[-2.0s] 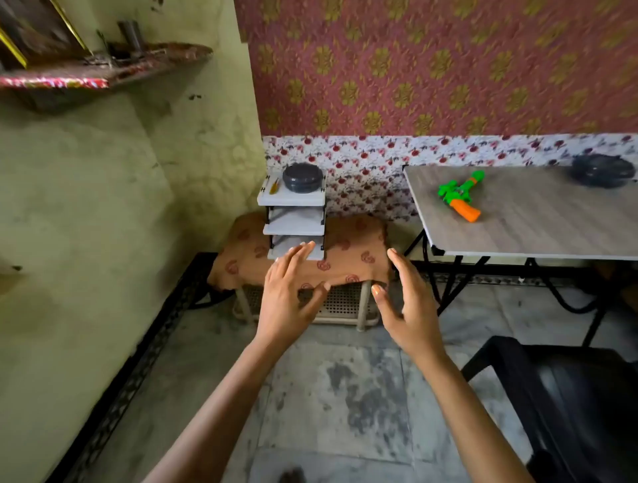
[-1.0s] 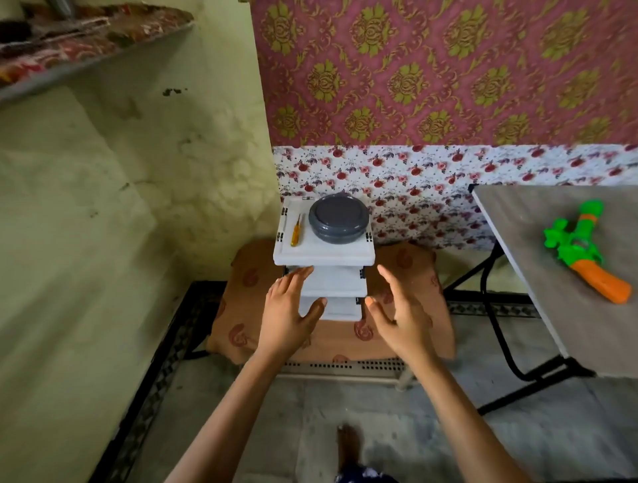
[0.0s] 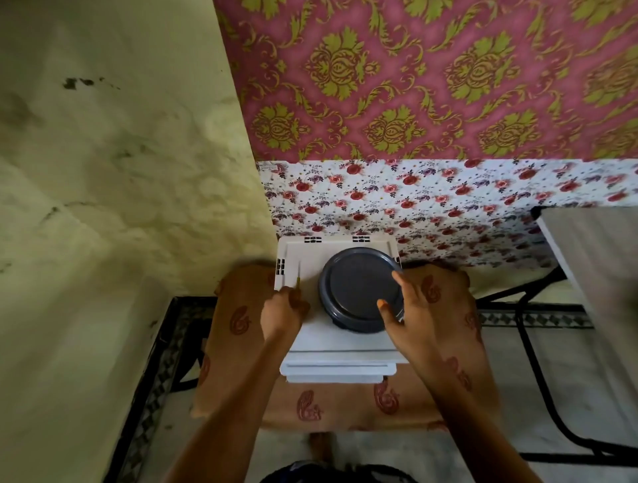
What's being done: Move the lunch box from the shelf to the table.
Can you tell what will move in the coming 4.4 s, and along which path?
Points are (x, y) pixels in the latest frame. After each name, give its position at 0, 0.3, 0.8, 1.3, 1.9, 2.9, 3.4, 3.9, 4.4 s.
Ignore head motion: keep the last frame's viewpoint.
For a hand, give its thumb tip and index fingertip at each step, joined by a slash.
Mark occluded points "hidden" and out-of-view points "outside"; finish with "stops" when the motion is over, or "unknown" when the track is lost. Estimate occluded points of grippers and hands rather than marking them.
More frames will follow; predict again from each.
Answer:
small round dark gray lunch box: (361, 289) (362, 290) (364, 289) (456, 305) outside outside outside outside outside
yellow-handled screwdriver: (297, 290) (296, 267) (314, 262) (389, 277) outside outside outside outside outside
left hand: (299, 301)/(296, 295) (307, 267)/(308, 273) (335, 265)/(325, 269) (417, 282)/(405, 284) outside outside outside outside outside
right hand: (378, 300)/(394, 269) (384, 288)/(414, 267) (390, 291)/(398, 285) (505, 320)/(523, 299) outside outside outside outside outside

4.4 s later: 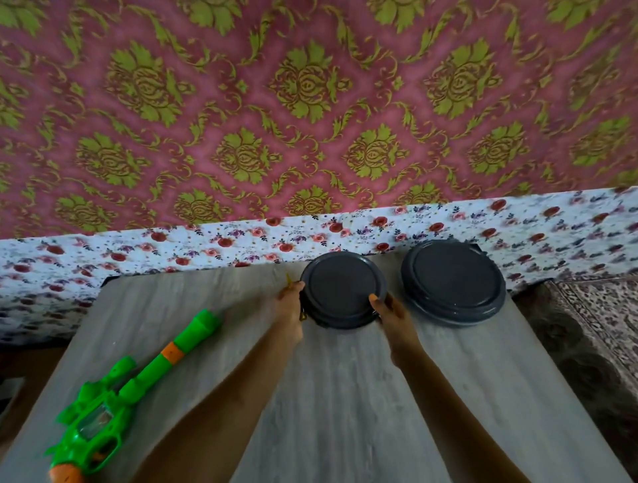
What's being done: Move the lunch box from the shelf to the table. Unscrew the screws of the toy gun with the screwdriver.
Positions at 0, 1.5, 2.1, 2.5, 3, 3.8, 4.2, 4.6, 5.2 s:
small round dark gray lunch box: (343, 289) (337, 372) stops
yellow-handled screwdriver: (291, 286) (256, 449) outside (91, 443) outside outside outside outside outside
green and orange toy gun: (112, 408) (112, 408) (112, 408) (119, 406) (231, 457) (286, 470) (277, 428) (287, 431) (315, 410)
left hand: (304, 285)/(306, 286) (260, 463)/(268, 452) outside/(45, 479) (87, 460)/(87, 423) outside/(204, 481) outside outside outside outside
right hand: (369, 295)/(370, 286) (310, 465)/(319, 419) outside/(178, 470) (186, 478)/(198, 433) outside outside outside/(281, 470) outside outside/(276, 477)

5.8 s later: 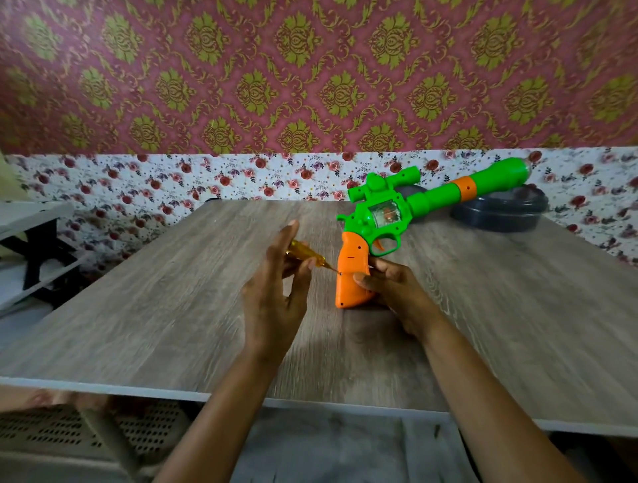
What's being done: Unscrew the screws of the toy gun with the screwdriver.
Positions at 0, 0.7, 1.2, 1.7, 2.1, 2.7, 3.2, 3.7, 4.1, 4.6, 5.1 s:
yellow-handled screwdriver: (310, 256) (317, 260) (326, 260) (325, 258) (321, 256) (339, 253) (339, 253) (332, 258) (335, 255) (328, 258) (333, 253)
left hand: (310, 257)/(290, 219) (323, 263)/(304, 229) (311, 261)/(317, 231) (344, 243)/(337, 234) (324, 240)/(308, 234) (335, 249)/(334, 225) (339, 251)/(339, 226) (334, 248)/(317, 243) (329, 244)/(329, 218) (334, 246)/(312, 244) (315, 246)/(324, 216)

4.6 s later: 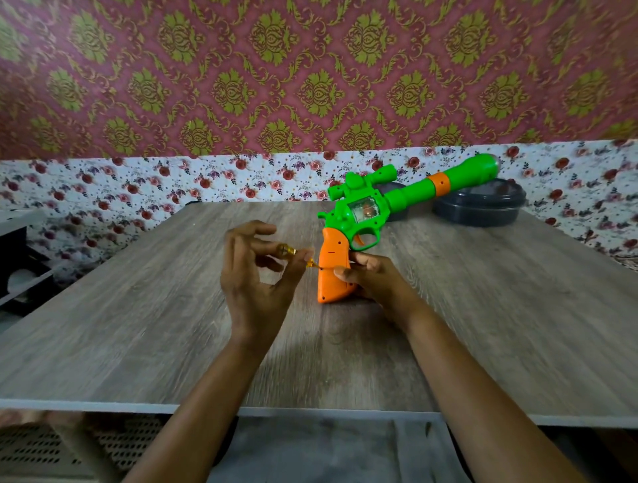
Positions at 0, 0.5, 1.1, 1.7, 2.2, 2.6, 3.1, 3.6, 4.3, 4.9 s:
left hand: (305, 245)/(283, 243) (286, 245)/(294, 213) (300, 246)/(282, 233) (289, 241)/(269, 245) (287, 242)/(291, 221) (299, 245)/(283, 241) (297, 245)/(293, 236) (302, 252)/(298, 241) (301, 249)/(295, 236) (303, 247)/(289, 237)

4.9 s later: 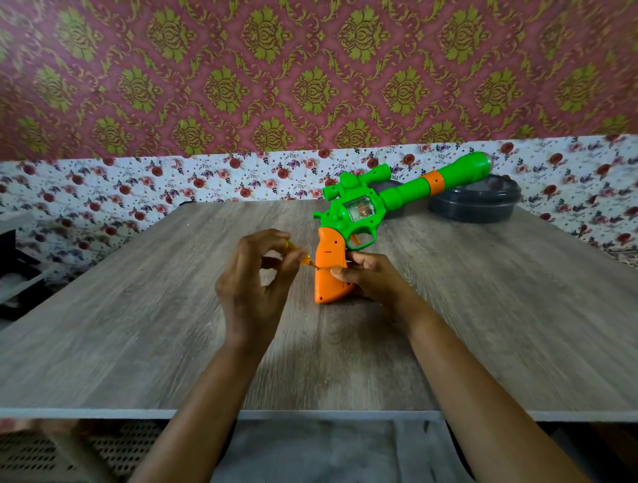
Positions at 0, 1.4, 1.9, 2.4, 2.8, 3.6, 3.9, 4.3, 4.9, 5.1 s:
left hand: (299, 246)/(285, 236) (302, 250)/(281, 232) (292, 246)/(286, 234) (297, 248)/(292, 227) (300, 250)/(280, 242) (297, 248)/(278, 249) (292, 251)/(292, 241) (291, 250)/(281, 242) (294, 244)/(283, 229) (289, 246)/(286, 220)

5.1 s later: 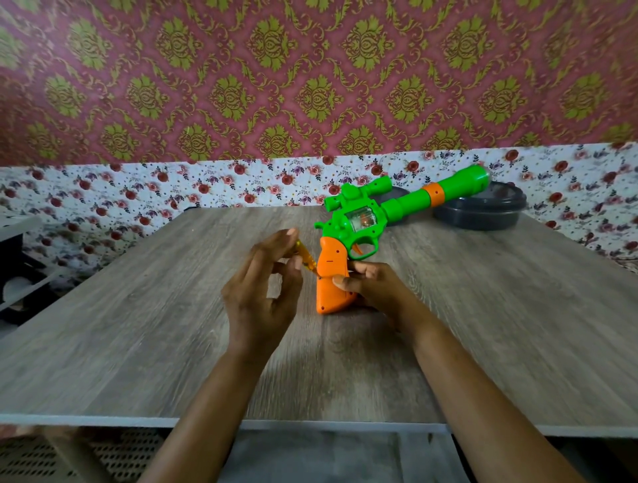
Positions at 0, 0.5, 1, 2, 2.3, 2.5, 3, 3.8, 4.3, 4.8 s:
left hand: (294, 253)/(291, 228) (303, 255)/(286, 239) (305, 257)/(281, 254) (307, 258)/(293, 241) (297, 256)/(289, 244) (307, 259)/(297, 244) (312, 260)/(288, 249) (310, 260)/(284, 245) (302, 253)/(291, 230) (312, 260)/(286, 236)

